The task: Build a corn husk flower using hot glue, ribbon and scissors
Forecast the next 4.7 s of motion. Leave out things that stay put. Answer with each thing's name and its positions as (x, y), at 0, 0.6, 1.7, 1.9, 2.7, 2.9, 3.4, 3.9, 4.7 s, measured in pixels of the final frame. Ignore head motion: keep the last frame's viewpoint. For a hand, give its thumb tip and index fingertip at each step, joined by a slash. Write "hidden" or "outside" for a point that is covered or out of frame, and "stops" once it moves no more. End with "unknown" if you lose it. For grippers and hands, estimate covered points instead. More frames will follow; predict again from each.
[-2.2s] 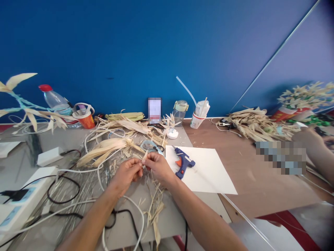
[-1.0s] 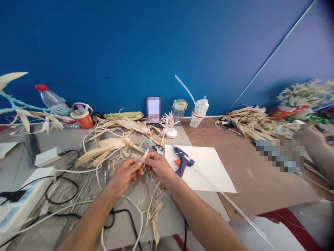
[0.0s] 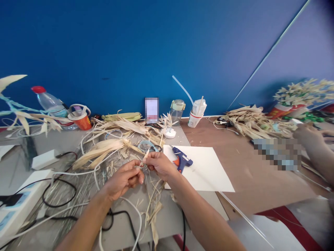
right hand: (142, 160)/(149, 163) (142, 160)/(146, 163) (142, 158)/(146, 161) (142, 158)/(146, 161) (145, 157)/(148, 158) (145, 157)/(149, 159) (143, 158)/(147, 162) (141, 158)/(146, 163) (148, 154)/(146, 154)

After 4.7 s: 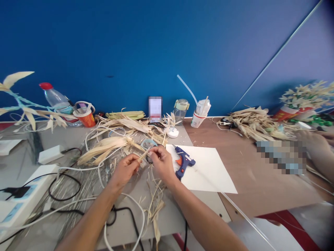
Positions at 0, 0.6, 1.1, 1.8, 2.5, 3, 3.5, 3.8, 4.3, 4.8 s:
small folded corn husk piece: (144, 155) (142, 156) (138, 150) (134, 152) (132, 153) (132, 150) (133, 149) (135, 149) (138, 151) (139, 151)
blue hot glue gun: (184, 159) (184, 159) (184, 159) (182, 160) (187, 158) (205, 146) (168, 148) (165, 151) (160, 155) (160, 155)
left hand: (142, 159)/(140, 165) (141, 160)/(139, 165) (136, 157)/(132, 162) (133, 160)/(130, 162) (131, 158)/(131, 160) (130, 158)/(129, 160) (131, 157)/(127, 161) (132, 157)/(128, 160) (135, 157)/(132, 162) (136, 158)/(134, 162)
right hand: (152, 152)/(149, 153) (146, 159)/(142, 160) (153, 146)/(150, 149) (189, 164)/(193, 176) (188, 163)/(188, 169) (191, 163)/(189, 155) (168, 158)/(165, 158) (163, 161)/(161, 159) (160, 163)/(156, 160) (161, 163)/(157, 158)

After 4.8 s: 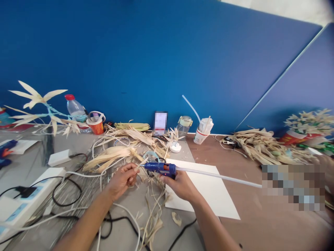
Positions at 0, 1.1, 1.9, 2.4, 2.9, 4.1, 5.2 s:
small folded corn husk piece: (142, 162) (145, 165) (144, 165) (143, 164) (141, 162) (140, 164) (145, 171)
blue hot glue gun: (162, 169) (162, 170) (164, 169) (163, 169) (165, 168) (185, 179) (184, 177)
left hand: (139, 170)/(136, 174) (141, 171)/(138, 174) (140, 169)/(137, 174) (140, 169)/(137, 174) (139, 168)/(135, 172) (139, 170)/(136, 174) (145, 173)/(143, 178)
right hand: (162, 177)/(159, 172) (164, 178)/(157, 172) (166, 178)/(161, 175) (164, 177)/(161, 176) (165, 176)/(163, 175) (189, 186)/(194, 194) (147, 173)/(145, 174)

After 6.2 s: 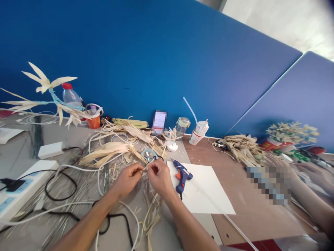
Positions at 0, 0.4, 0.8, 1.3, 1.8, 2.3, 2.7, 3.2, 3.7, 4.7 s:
small folded corn husk piece: (146, 167) (146, 167) (147, 166) (146, 166) (146, 167) (146, 167) (147, 167) (147, 164) (145, 168) (141, 158)
light blue ribbon: (150, 153) (150, 153) (150, 153) (150, 153) (150, 153) (150, 153) (150, 153) (150, 153) (150, 153) (159, 161)
left hand: (143, 172)/(145, 174) (142, 172)/(144, 175) (143, 172)/(144, 174) (143, 172)/(144, 174) (143, 173)/(144, 174) (144, 169)/(143, 175) (146, 170)/(145, 175) (144, 169)/(142, 173) (145, 170)/(143, 175) (140, 163)/(137, 168)
right hand: (151, 169)/(148, 172) (149, 168)/(149, 171) (148, 168)/(150, 166) (150, 168)/(149, 169) (150, 169)/(148, 170) (149, 170)/(148, 171) (151, 170)/(149, 171) (155, 164)/(152, 164) (148, 171)/(144, 170) (169, 158)/(166, 159)

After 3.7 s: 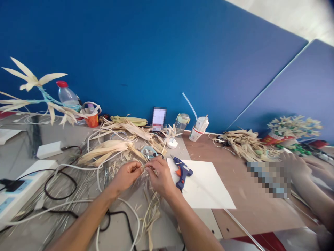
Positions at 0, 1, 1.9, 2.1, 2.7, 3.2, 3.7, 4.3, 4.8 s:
small folded corn husk piece: (145, 165) (140, 156) (143, 157) (144, 157) (147, 161) (148, 163) (143, 157) stops
light blue ribbon: (149, 150) (158, 158) (155, 152) (154, 153) (152, 151) stops
left hand: (145, 168)/(143, 172) (139, 161)/(136, 166) (141, 163)/(140, 166) (141, 164)/(141, 167) (143, 167)/(145, 168) (145, 168)/(146, 168) (141, 163)/(142, 164) stops
right hand: (148, 168)/(144, 167) (169, 155)/(165, 156) (163, 161)/(156, 154) (162, 161)/(155, 154) (153, 164)/(150, 158) (151, 166)/(149, 164) (154, 160)/(151, 160) (150, 162)/(151, 166) (155, 160)/(155, 156)

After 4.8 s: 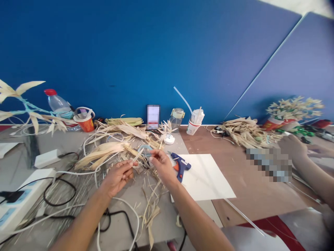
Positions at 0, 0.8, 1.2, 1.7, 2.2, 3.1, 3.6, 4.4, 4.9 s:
small folded corn husk piece: (138, 155) (135, 153) (131, 155) (136, 154) (136, 154) (140, 157) (144, 159) stops
light blue ribbon: (147, 149) (149, 150) (154, 155) (150, 149) stops
left hand: (135, 163)/(136, 164) (132, 161)/(132, 162) (131, 160)/(132, 162) (134, 162)/(135, 164) (133, 162)/(132, 163) (138, 164)/(138, 166) (141, 166)/(141, 169) (143, 168)/(141, 173) (141, 167)/(140, 170)
right hand: (150, 158)/(149, 154) (148, 161)/(146, 164) (170, 145)/(168, 156) (150, 160)/(152, 167) (150, 159)/(151, 165) (150, 160)/(147, 159) (144, 164)/(141, 165) (141, 165)/(143, 167) (147, 159)/(145, 162)

